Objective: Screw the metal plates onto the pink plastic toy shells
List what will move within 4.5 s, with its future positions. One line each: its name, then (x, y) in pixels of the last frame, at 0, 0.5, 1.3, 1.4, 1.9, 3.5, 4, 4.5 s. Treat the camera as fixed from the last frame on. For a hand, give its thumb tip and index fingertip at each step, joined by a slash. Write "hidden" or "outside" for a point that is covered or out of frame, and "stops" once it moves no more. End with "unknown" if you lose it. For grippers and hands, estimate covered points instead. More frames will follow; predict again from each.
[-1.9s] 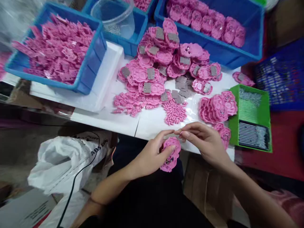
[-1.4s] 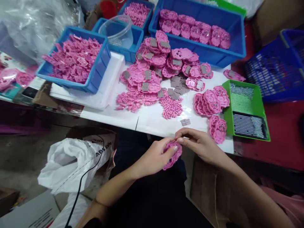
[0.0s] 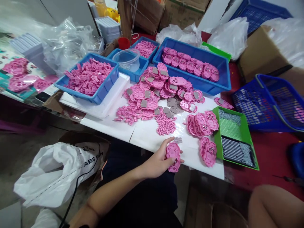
pink plastic toy shell: (173, 157) (163, 152) (171, 145) (173, 143) (180, 145) (177, 145) (175, 149) (186, 150)
small grey metal plate: (178, 140) (178, 140) (178, 140) (179, 143) (186, 164) (182, 155) (179, 153) (194, 156)
grey electric screwdriver: (295, 181) (295, 181) (295, 181) (295, 181) (295, 181) (295, 181) outside hidden
left hand: (182, 158)/(175, 138) (166, 147)/(165, 134) (176, 141)/(175, 130) (176, 139)/(176, 128) (180, 141)/(186, 131) (176, 158)/(180, 154) (172, 154)/(177, 154) (186, 156)/(190, 157)

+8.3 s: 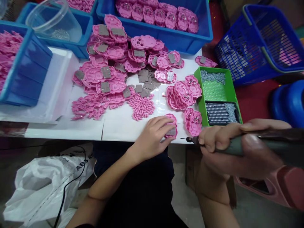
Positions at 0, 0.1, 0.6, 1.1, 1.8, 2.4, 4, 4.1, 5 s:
pink plastic toy shell: (171, 127) (171, 127) (170, 126) (173, 128) (172, 128) (173, 129) (175, 130) (176, 129) (179, 130)
small grey metal plate: (171, 132) (172, 132) (171, 130) (175, 133) (176, 133) (175, 134) (178, 135) (179, 134) (181, 135)
grey electric screwdriver: (259, 143) (251, 139) (237, 131) (242, 134) (253, 136) (251, 135) hidden outside outside
left hand: (173, 135)/(176, 128) (173, 135)/(176, 130) (171, 135)/(175, 133) (175, 137)/(179, 134) (175, 137)/(178, 135) (173, 138)/(178, 136) (177, 137)/(180, 137) (179, 136)/(181, 137) (184, 137)/(186, 132)
right hand: (240, 136)/(247, 128) (233, 130)/(240, 124) (220, 127)/(226, 119) (230, 129)/(235, 123) (227, 129)/(232, 123) (223, 129)/(229, 123) unknown

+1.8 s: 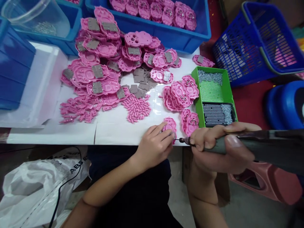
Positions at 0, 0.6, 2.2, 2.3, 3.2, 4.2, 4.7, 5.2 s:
pink plastic toy shell: (169, 130) (170, 131) (171, 132) (173, 131) (176, 132) stops
small grey metal plate: (172, 135) (172, 136) (175, 137) (176, 136) (178, 138) stops
grey electric screwdriver: (252, 144) (250, 143) hidden outside outside (300, 190) (286, 176) (276, 166)
left hand: (171, 139)/(175, 137) (169, 140)/(175, 138) (174, 139)/(177, 140) (176, 139)/(178, 140) (181, 140)/(183, 134) (193, 152)/(185, 150) (195, 157)/(188, 154) (189, 150)/(187, 134)

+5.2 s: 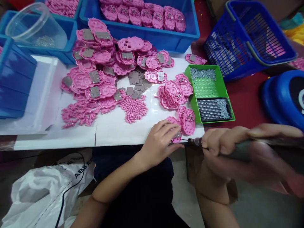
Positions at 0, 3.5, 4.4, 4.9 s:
grey electric screwdriver: (261, 151) hidden (233, 133) (286, 119)
left hand: (187, 145)/(183, 130) (187, 145)/(184, 138) (175, 138)/(179, 124) (177, 138)/(178, 125)

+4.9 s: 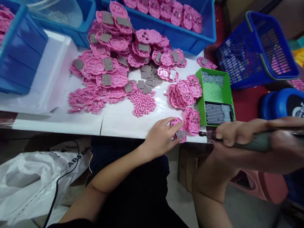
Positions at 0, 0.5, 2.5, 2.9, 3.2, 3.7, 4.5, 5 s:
pink plastic toy shell: (179, 130) (177, 131) (182, 135) (181, 134) (181, 135) (170, 128) (142, 25) (150, 33)
small grey metal plate: (181, 135) (180, 135) (183, 135) (184, 135) (183, 134) (172, 127) hidden hidden
grey electric screwdriver: (295, 128) outside (285, 147) (279, 147) (285, 146) (278, 164) outside outside
left hand: (180, 137)/(183, 124) (180, 139)/(178, 136) (181, 141)/(179, 139) (181, 141)/(179, 139) (182, 142)/(179, 138) (165, 133)/(176, 130) (148, 34)/(150, 30) (173, 101)/(188, 81)

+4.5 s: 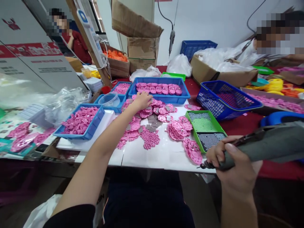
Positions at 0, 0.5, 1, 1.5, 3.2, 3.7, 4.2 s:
grey electric screwdriver: (259, 148) (264, 146) (269, 152) (267, 157) hidden hidden (276, 136)
pink plastic toy shell: hidden (177, 129) (176, 131) (173, 136) (168, 158) (165, 156) (165, 156)
pink plastic toy shell: hidden hidden hidden (175, 138) (171, 145) stops
left hand: (150, 102)/(152, 99) (173, 135)/(180, 120) (173, 133)/(178, 131) (170, 141)/(178, 133) (170, 168)/(169, 155) (149, 130)/(151, 125) (150, 127)/(150, 127)
right hand: (225, 144)/(227, 142) (230, 141)/(231, 141) (235, 145)/(235, 144) (238, 147)/(239, 147) unknown

